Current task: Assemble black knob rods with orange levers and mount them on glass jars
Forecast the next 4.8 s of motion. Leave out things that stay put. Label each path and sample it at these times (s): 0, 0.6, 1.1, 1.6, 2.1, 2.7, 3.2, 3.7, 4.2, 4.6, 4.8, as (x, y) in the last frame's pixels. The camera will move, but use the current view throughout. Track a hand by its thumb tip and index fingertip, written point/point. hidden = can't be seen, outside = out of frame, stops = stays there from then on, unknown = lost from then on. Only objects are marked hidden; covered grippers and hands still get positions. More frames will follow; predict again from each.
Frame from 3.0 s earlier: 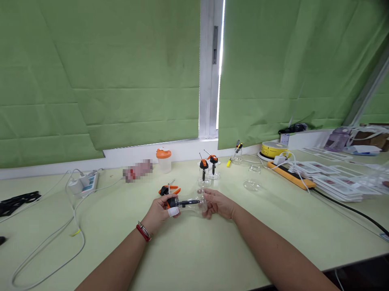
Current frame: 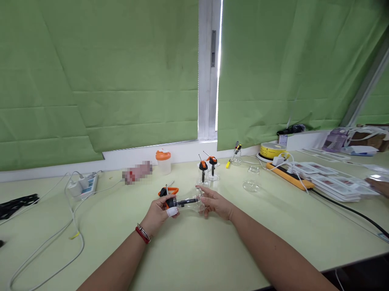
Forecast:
black pump rod with orange lever: (172, 202) (173, 203) (182, 200) (227, 167) (225, 167) stops
clear glass jar: (193, 203) (194, 204) (199, 204) (225, 181) stops
black pump rod with orange lever: (163, 192) (163, 192) (163, 192) (163, 192) (168, 204) (166, 204) (165, 204) (164, 202) (162, 199) (164, 199) (166, 200)
clear glass jar: (253, 180) (253, 180) (253, 180) (253, 180) (253, 180) (253, 180) (252, 177) (254, 162) (210, 184) (205, 195) (201, 198)
left hand: (179, 209)/(178, 197) (179, 210)/(178, 198) (183, 211)/(177, 187) (167, 207)/(171, 195) (169, 208)/(173, 195) (170, 211)/(170, 195) (169, 212)/(170, 196) (169, 208)/(168, 195) (168, 205)/(165, 194) (170, 205)/(167, 194) (173, 208)/(170, 196)
right hand: (201, 198)/(197, 187) (201, 195)/(195, 193) (199, 214)/(193, 191) (219, 183)/(227, 175) (219, 183)/(227, 173) (239, 171)/(254, 163) (242, 185)/(258, 178) (244, 169)/(262, 163) (216, 194)/(217, 177) (211, 194)/(211, 186) (208, 196)/(208, 188)

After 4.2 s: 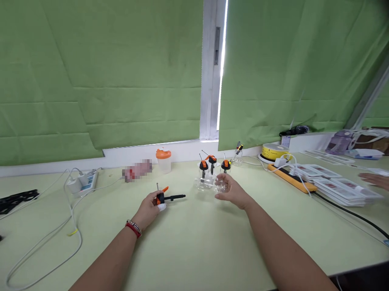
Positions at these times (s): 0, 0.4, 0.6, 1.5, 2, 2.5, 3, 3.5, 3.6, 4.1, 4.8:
black pump rod with orange lever: (161, 198) (163, 198) (166, 200) (174, 203) (176, 203) (177, 203) (175, 203) stops
clear glass jar: (211, 185) (205, 196) (202, 198) (195, 205) (196, 205) (198, 206) (196, 204) stops
left hand: (167, 204)/(164, 193) (170, 205)/(167, 193) (172, 207)/(170, 195) (180, 213)/(179, 198) (179, 206)/(182, 197) (182, 210)/(183, 198) (181, 209)/(181, 197) (181, 210)/(180, 197) (181, 210)/(179, 197) stops
right hand: (217, 195)/(218, 178) (211, 194)/(211, 186) (208, 196)/(209, 188) (201, 202)/(201, 192) (202, 202)/(202, 192) (202, 191)/(202, 197) (206, 193)/(203, 190) (206, 187)/(202, 201) (206, 187)/(202, 200) (204, 191)/(204, 202) (203, 195)/(199, 191)

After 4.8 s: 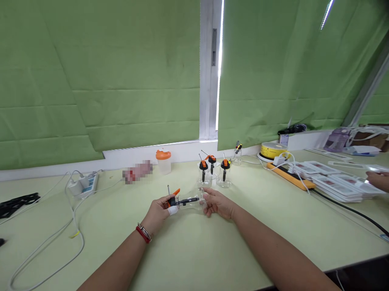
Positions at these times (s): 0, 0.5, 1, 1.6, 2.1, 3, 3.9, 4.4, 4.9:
right hand: (203, 194)/(199, 191) (203, 196)/(199, 191) (204, 190)/(200, 201) (204, 189)/(199, 198) (202, 195)/(199, 194) (205, 188)/(199, 198) (204, 199)/(199, 188) (204, 190)/(198, 199) (202, 197)/(198, 190)

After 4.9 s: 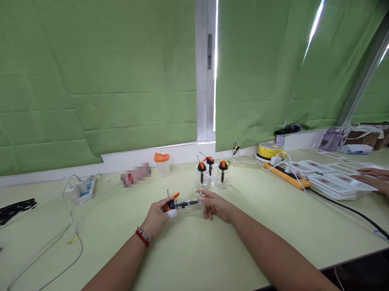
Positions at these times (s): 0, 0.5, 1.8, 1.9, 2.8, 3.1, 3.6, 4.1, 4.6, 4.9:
right hand: (201, 199)/(197, 192) (201, 194)/(197, 198) (201, 192)/(196, 198) (202, 191)/(196, 199) (202, 192)/(196, 198) (201, 200)/(198, 189) (200, 192)/(196, 199) (201, 200)/(197, 188) (203, 190)/(196, 199) (201, 201)/(197, 187)

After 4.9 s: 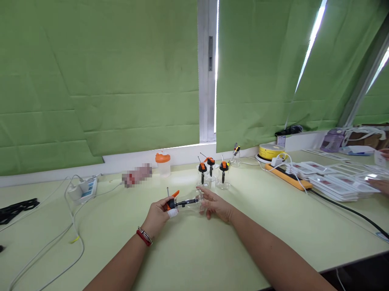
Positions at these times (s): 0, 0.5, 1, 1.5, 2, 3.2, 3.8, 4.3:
black pump rod with orange lever: (171, 204) (171, 205) (172, 204) (170, 193) (166, 202) (172, 211) (171, 211) (168, 209)
clear glass jar: (193, 202) (192, 204) (192, 204) (190, 205) (173, 225) (173, 240) (173, 239) (170, 235)
left hand: (179, 211)/(177, 198) (179, 211)/(178, 198) (179, 211)/(178, 198) (174, 201)/(167, 186) (169, 197)/(171, 197) (177, 204)/(178, 207) (176, 203)/(176, 207) (173, 201)/(172, 206)
right hand: (202, 202)/(198, 187) (201, 198)/(197, 192) (201, 197)/(197, 196) (195, 211)/(195, 199) (193, 205)/(191, 209) (196, 198)/(198, 203) (196, 194)/(198, 203) (189, 196)/(191, 200)

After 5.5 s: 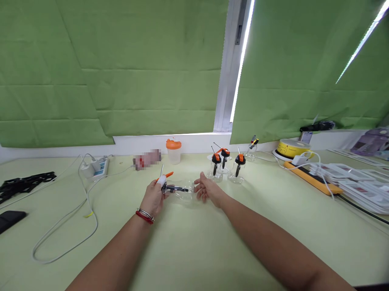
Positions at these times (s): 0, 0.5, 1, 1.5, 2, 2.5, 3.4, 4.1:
black pump rod with orange lever: (164, 188) (172, 195) (175, 195) (180, 198) (171, 195) (172, 195) (182, 188) (185, 193)
clear glass jar: (183, 192) (193, 199) (196, 197) (201, 207) (211, 193) (258, 186) stops
left hand: (167, 177)/(169, 181) (172, 181)/(173, 192) (173, 181)/(175, 193) (180, 184)/(177, 195) (172, 184)/(174, 195) (173, 183)/(175, 190) (189, 192)/(182, 184) (189, 195)/(184, 199)
right hand: (200, 175)/(195, 185) (194, 212)/(195, 189) (201, 200)/(196, 184) (197, 210)/(195, 187) (218, 199)/(212, 188) (251, 188)/(270, 178) (196, 189)/(195, 191) (198, 195)/(195, 188)

